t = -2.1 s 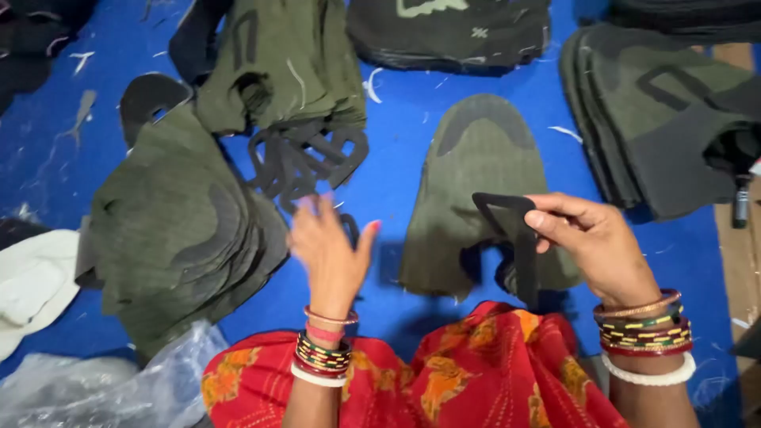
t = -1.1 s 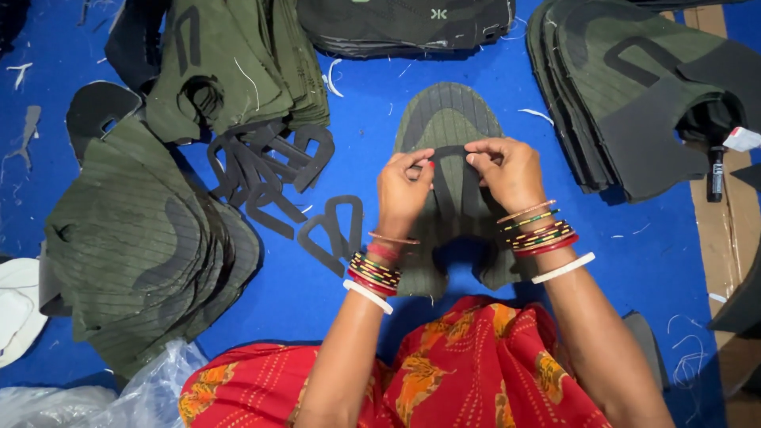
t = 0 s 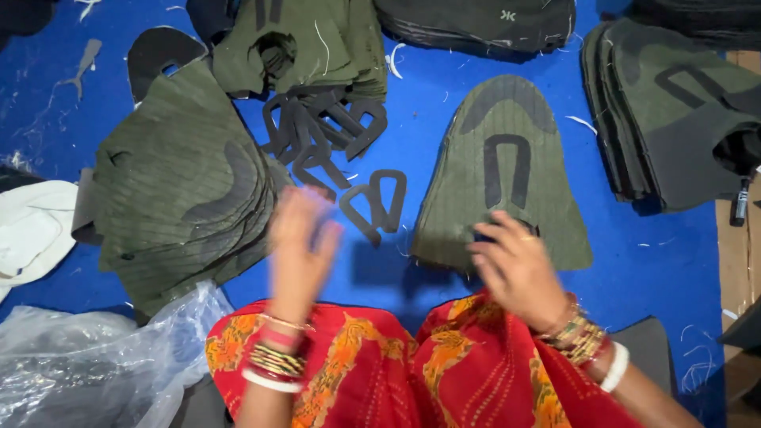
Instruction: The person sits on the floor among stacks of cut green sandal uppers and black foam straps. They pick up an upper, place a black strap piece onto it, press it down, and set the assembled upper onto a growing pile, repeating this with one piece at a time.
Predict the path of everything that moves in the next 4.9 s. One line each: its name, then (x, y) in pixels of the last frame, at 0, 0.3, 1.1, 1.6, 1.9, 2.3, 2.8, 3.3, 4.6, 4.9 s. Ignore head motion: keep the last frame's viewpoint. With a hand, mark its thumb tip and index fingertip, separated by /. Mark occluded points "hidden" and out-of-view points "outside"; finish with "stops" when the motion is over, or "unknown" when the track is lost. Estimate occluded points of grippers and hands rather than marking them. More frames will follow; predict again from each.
green ribbed shoe upper: (178, 160) (178, 160) (154, 191) (149, 192) (69, 191) outside (436, 212) (535, 186) (521, 184) (521, 184)
left hand: (345, 235)/(335, 208) (251, 215)/(221, 187) (238, 199)/(212, 201) (136, 221)/(140, 221) outside outside (377, 170)/(338, 132) (462, 208)/(444, 154) (378, 189)/(371, 179) (389, 191)/(381, 178)
right hand: (477, 260)/(472, 245) (320, 284)/(312, 273) (272, 250)/(252, 227) (261, 276)/(217, 235) (268, 280)/(221, 237) (181, 267)/(183, 118) (567, 220)/(510, 173) (597, 191)/(611, 111) (577, 205)/(584, 187) (515, 215)/(513, 195)

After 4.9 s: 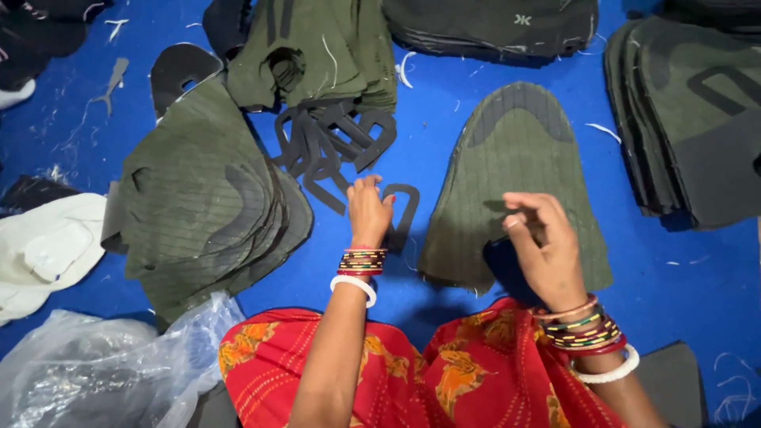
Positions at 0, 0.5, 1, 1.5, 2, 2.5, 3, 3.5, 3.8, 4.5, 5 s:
black U-shaped foam strap: (400, 213) (439, 194) (520, 192) (478, 179) (572, 193) (548, 227) (517, 187) (520, 179) (526, 176) (535, 174) (538, 181)
black U-shaped foam strap: (385, 228) (436, 196) (515, 194) (468, 183) (466, 208) (373, 207) stops
left hand: (392, 197)/(384, 185) (429, 206)/(427, 198) (500, 172)/(499, 159) (450, 176)/(476, 165) (456, 196)/(448, 188) (385, 199)/(348, 171) (499, 174)/(495, 155) (504, 173)/(505, 155) (511, 185)/(511, 144) (512, 197)/(531, 156) (522, 203)/(542, 168)
right hand: (510, 221)/(508, 201) (487, 235)/(490, 201) (550, 177)/(548, 171) (513, 167)/(499, 165) (618, 176)/(608, 168) (595, 206)/(589, 193) (542, 162)/(543, 156) (541, 167)/(538, 157) (540, 193)/(532, 168) (570, 200)/(579, 200) (556, 229)/(556, 221)

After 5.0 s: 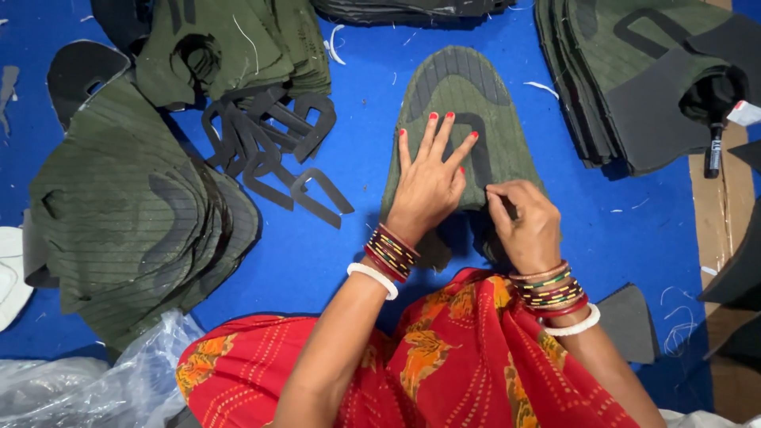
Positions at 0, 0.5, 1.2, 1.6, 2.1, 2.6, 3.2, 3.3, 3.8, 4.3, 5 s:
black U-shaped foam strap: (468, 149) (459, 143) (447, 146) stops
green ribbed shoe upper: (113, 193) (113, 193) (113, 193) (113, 193) (113, 193) (113, 193) (113, 193) (114, 223) (26, 274) (64, 313) (386, 253)
left hand: (459, 173)/(473, 134) (469, 178)/(478, 139) (466, 196)/(479, 153) (448, 275)/(460, 245) (294, 224)/(288, 204) (207, 227)/(179, 219) (200, 232)/(189, 230) (181, 225)/(177, 228) (6, 348)/(16, 341) (21, 368)/outside (335, 305)/(257, 226)
right hand: (492, 195)/(491, 187) (489, 194)/(490, 188) (484, 177)/(499, 187) (417, 147)/(436, 99) (412, 173)/(427, 120) (399, 215)/(402, 171) (262, 264)/(227, 222) (244, 274)/(207, 228) (218, 315)/(169, 269) (223, 334)/(187, 243) (453, 293)/(413, 260)

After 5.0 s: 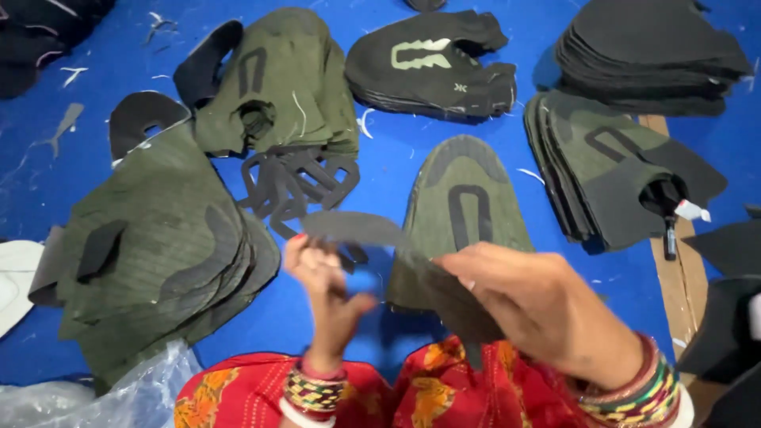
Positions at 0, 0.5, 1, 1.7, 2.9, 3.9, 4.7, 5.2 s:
black U-shaped foam strap: (347, 252) (347, 252) (347, 252) (347, 252) (456, 267) (471, 210) (466, 205) (466, 205)
green ribbed shoe upper: (416, 264) (491, 260) (466, 218) (459, 213) (466, 214) stops
left hand: (371, 303)/(309, 236) (424, 258)/(423, 222) (428, 250)/(408, 204) (412, 256)/(413, 233) (433, 251)/(437, 240) (445, 205)/(445, 195) (455, 210)/(452, 188) (448, 280)/(452, 238)
right hand: (474, 290)/(446, 263) (562, 221)/(533, 224) (502, 239)/(512, 204) (494, 240)/(516, 210) (472, 260)/(470, 257) (481, 198)/(482, 192) (475, 211)/(470, 186) (466, 268)/(470, 223)

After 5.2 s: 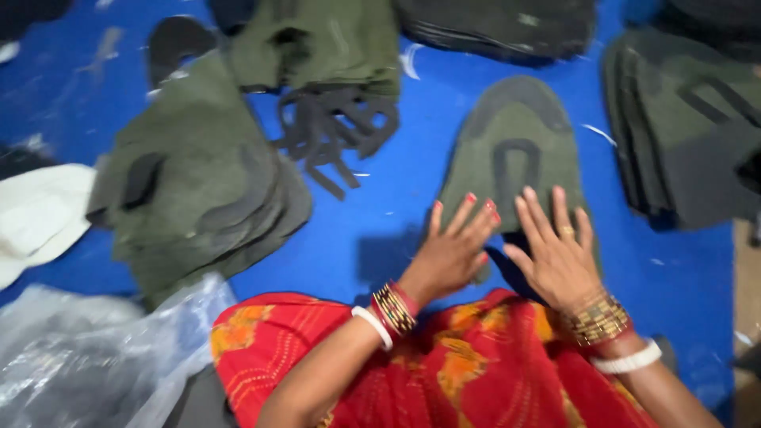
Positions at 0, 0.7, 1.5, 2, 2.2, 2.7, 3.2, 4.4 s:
green ribbed shoe upper: (196, 160) (172, 172) outside (236, 185) (426, 188) (570, 241) (535, 192) (540, 228)
left hand: (485, 259)/(496, 214) (266, 195)/(252, 186) outside (249, 252)/(109, 169) (380, 189)/(224, 115) (461, 233)/(458, 183) (455, 226)/(465, 192) (395, 199)/(400, 193)
right hand: (507, 248)/(521, 200) (324, 244)/(310, 210) (276, 257)/(261, 219) (383, 200)/(357, 158) (513, 227)/(518, 192) (692, 199)/(643, 181) (575, 220)/(604, 170) (568, 223)/(561, 209)

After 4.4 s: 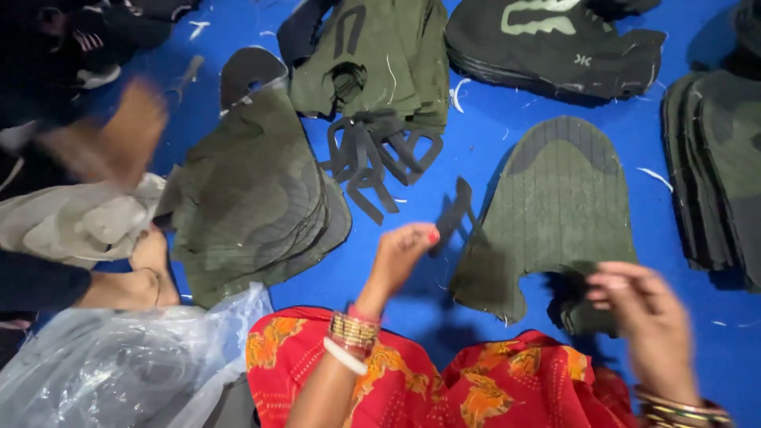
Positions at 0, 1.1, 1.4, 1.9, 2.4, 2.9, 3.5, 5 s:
black U-shaped foam strap: (453, 216) (496, 319) (610, 313) (568, 271) (570, 265) (585, 264) stops
black U-shaped foam strap: (455, 219) (492, 319) (406, 310) stops
left hand: (431, 238)/(436, 232) (471, 328)/(481, 304) (398, 276)/(388, 246) (541, 248)/(543, 230) (544, 244)/(550, 232) (554, 257)/(560, 235) (566, 271)/(566, 250) (331, 264)/(316, 247)
right hand: (612, 280)/(604, 266) (524, 328)/(527, 323) (645, 309)/(638, 296) (607, 260)/(606, 247) (599, 252)/(597, 241) (619, 264)/(619, 253) (596, 271)/(608, 248) (467, 294)/(474, 263)

